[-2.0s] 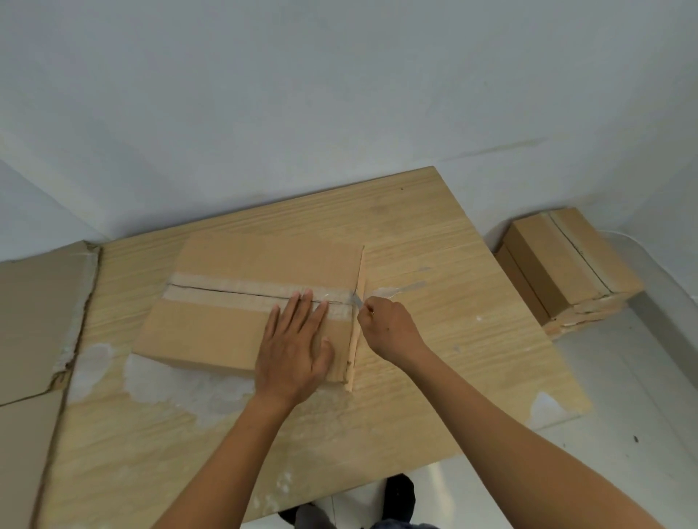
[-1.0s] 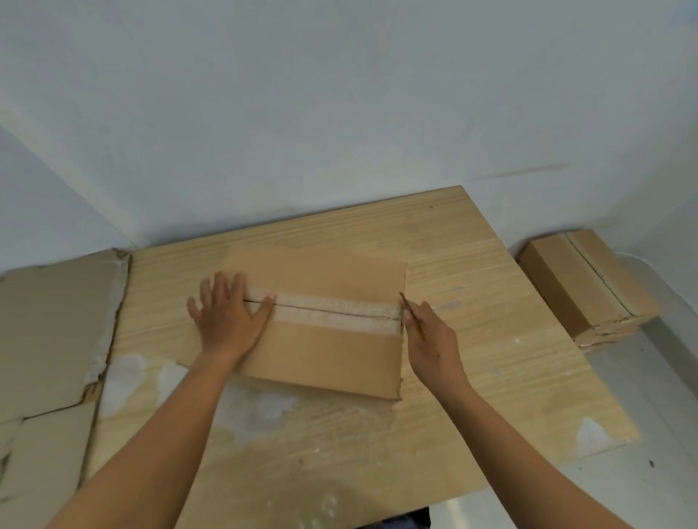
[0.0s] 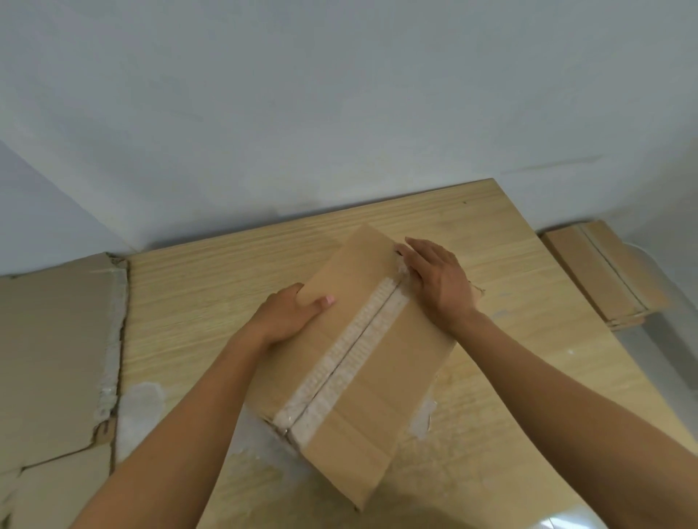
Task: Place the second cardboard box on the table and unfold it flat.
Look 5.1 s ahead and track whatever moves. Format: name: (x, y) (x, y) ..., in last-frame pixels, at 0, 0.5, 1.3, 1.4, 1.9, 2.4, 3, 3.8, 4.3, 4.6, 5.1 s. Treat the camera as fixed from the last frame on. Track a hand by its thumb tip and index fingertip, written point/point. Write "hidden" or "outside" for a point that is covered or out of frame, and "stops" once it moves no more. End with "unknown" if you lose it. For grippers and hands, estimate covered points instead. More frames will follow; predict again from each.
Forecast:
brown cardboard box with green print inside: (351, 360) (337, 335) (366, 337) (372, 335) (363, 323) (363, 327) (363, 327) (363, 327) (363, 327) (363, 327) (372, 334)
yellow-handled knife: hidden hidden hidden hidden hidden (509, 308) (508, 360) (508, 391) (537, 374) (560, 397) (560, 397)
left hand: (334, 293)/(323, 294) (293, 297)/(278, 311) (345, 287)/(318, 256) (344, 271)/(315, 237) (327, 301)/(287, 277) (466, 369)/(430, 322) (480, 364)/(441, 315) (460, 352)/(435, 315) (464, 356)/(438, 314) (455, 359)/(430, 325) (417, 367)/(377, 337)
right hand: (409, 265)/(399, 254) (435, 329)/(422, 306) (455, 347)/(445, 326) (456, 345)/(445, 323) (484, 293)/(476, 269) (512, 311)/(500, 324) (512, 341)/(498, 360) (510, 396)/(512, 425) (547, 372)/(546, 375) (541, 328)/(539, 324) (438, 303)/(422, 272)

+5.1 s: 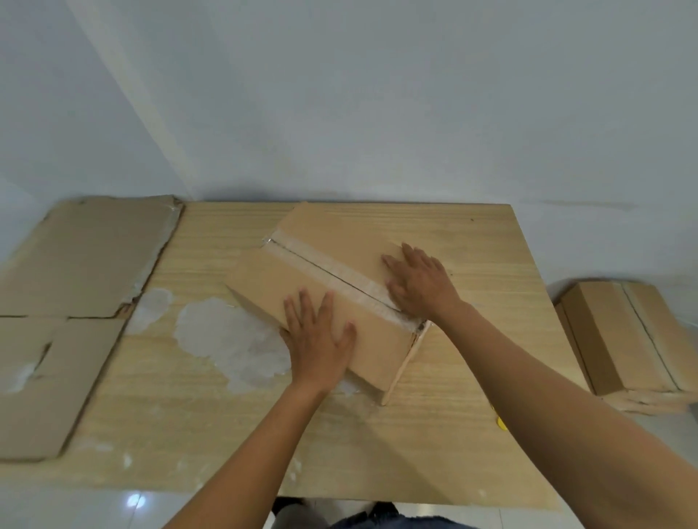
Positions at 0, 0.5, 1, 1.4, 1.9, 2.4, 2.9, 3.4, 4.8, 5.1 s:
brown cardboard box with green print inside: (333, 294) (331, 299) (323, 302) (320, 302) (333, 302) (314, 306) (330, 305) (330, 305) (322, 297) (328, 302)
left hand: (351, 320)/(328, 289) (303, 293)/(308, 269) (309, 309)/(313, 283) (298, 305)/(312, 282) (327, 283)/(310, 245) (214, 257)/(229, 231) (273, 291)/(274, 256) (283, 295)/(276, 255) (294, 196)/(273, 160) (301, 247)/(299, 215)
right hand: (388, 277)/(386, 251) (361, 319)/(389, 285) (334, 315)/(368, 287) (339, 281)/(372, 262) (367, 275)/(384, 256) (421, 276)/(406, 273) (394, 301)/(413, 277) (386, 294)/(409, 269) (365, 216)/(385, 173) (361, 234)/(373, 205)

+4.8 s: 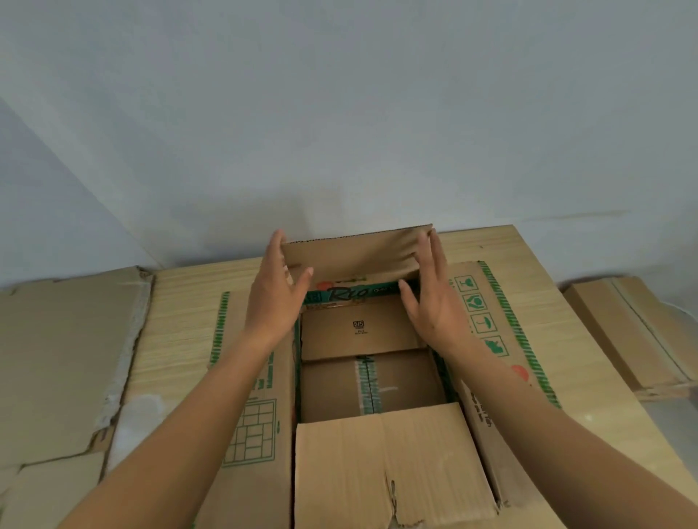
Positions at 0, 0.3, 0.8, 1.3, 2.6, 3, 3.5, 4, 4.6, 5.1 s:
brown cardboard box with green print inside: (373, 390) (369, 383) (373, 386) (379, 420) (374, 430) (332, 422) (365, 440) (368, 448) (444, 380) (415, 381)
left hand: (313, 267)/(280, 227) (325, 321)/(315, 282) (351, 373)/(348, 370) (351, 434)/(356, 431) (251, 427)/(217, 389) (195, 362)/(218, 349) (296, 297)/(320, 301) (416, 283)/(401, 236) (487, 369)/(480, 314) (387, 331)/(398, 300)
right hand: (400, 279)/(420, 230) (389, 292)/(394, 257) (392, 299)/(393, 269) (395, 420)/(403, 436) outside/(400, 503) (392, 522)/(370, 473) (275, 495)/(312, 324) (427, 387)/(409, 301) (589, 374)/(610, 309) (418, 372)/(424, 313)

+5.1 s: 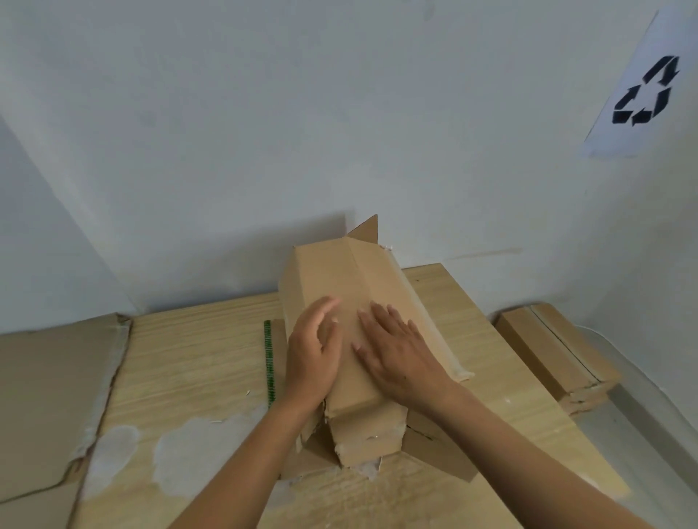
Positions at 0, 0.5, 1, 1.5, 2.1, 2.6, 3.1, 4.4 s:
brown cardboard box with green print inside: (354, 349) (349, 354) (343, 350) (370, 356) (355, 349) (354, 340) (338, 336) (335, 363)
left hand: (333, 315)/(339, 295) (306, 349)/(305, 353) (294, 290)/(290, 251) (402, 294)/(382, 266) (307, 298)/(317, 273) (324, 292)/(313, 259) (265, 265)/(257, 264) (279, 414)/(277, 407)
right hand: (355, 340)/(358, 305) (367, 345)/(362, 314) (364, 343)/(361, 313) (428, 280)/(415, 260) (345, 315)/(350, 280) (346, 319)/(345, 280) (345, 316)/(342, 281) (345, 318)/(349, 286)

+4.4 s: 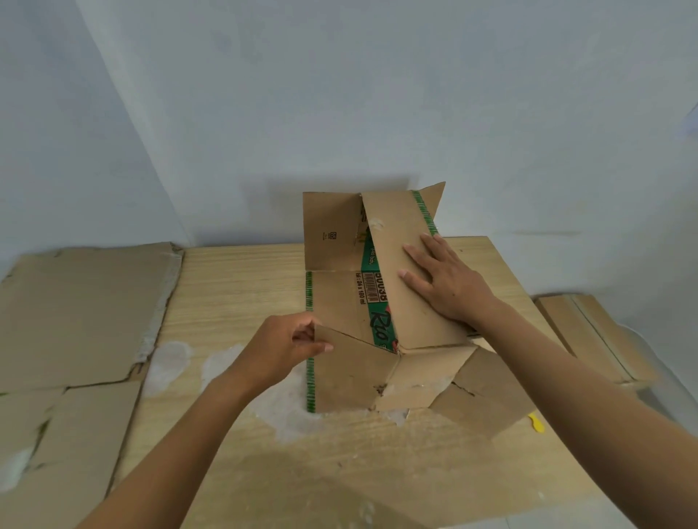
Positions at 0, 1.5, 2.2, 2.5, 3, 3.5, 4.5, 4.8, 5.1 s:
brown cardboard box with green print inside: (387, 311) (410, 310) (386, 309) (388, 306) (397, 301) (410, 301) (366, 318) (355, 317) (353, 318)
left hand: (330, 349)/(329, 342) (394, 206)/(400, 213) (373, 276)/(386, 260) (416, 300)/(412, 267) (433, 305)/(412, 260) (409, 293)/(393, 257) (257, 325)/(257, 299) (254, 313)/(254, 289) (264, 300)/(261, 281)
right hand: (402, 269)/(406, 240) (414, 235)/(402, 243) (394, 293)/(399, 265) (436, 287)/(427, 270) (478, 301)/(486, 302) (494, 312)/(507, 289) (466, 313)/(461, 298) (443, 301)/(438, 293) (427, 289)/(424, 283)

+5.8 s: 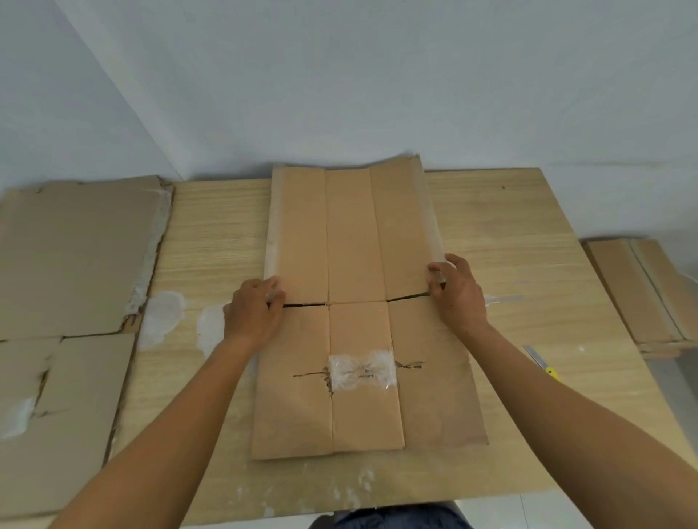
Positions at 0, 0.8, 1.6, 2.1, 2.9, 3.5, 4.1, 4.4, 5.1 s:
brown cardboard box with green print inside: (358, 305) (359, 305) (356, 292) (356, 288) (356, 303) (357, 309) (356, 313) (356, 321) (232, 317)
left hand: (279, 288)/(275, 276) (353, 344)/(337, 312) (350, 245)/(340, 227) (348, 199)/(339, 181) (351, 311)/(341, 281) (345, 372)/(336, 335) (281, 329)/(252, 306) (271, 304)/(265, 294) (121, 293)/(127, 295)
right hand: (435, 278)/(433, 268) (365, 337)/(375, 315) (365, 236)/(376, 224) (353, 200)/(364, 177) (367, 304)/(376, 279) (372, 352)/(382, 323) (425, 308)/(451, 285) (432, 298)/(447, 270) (327, 283)/(350, 249)

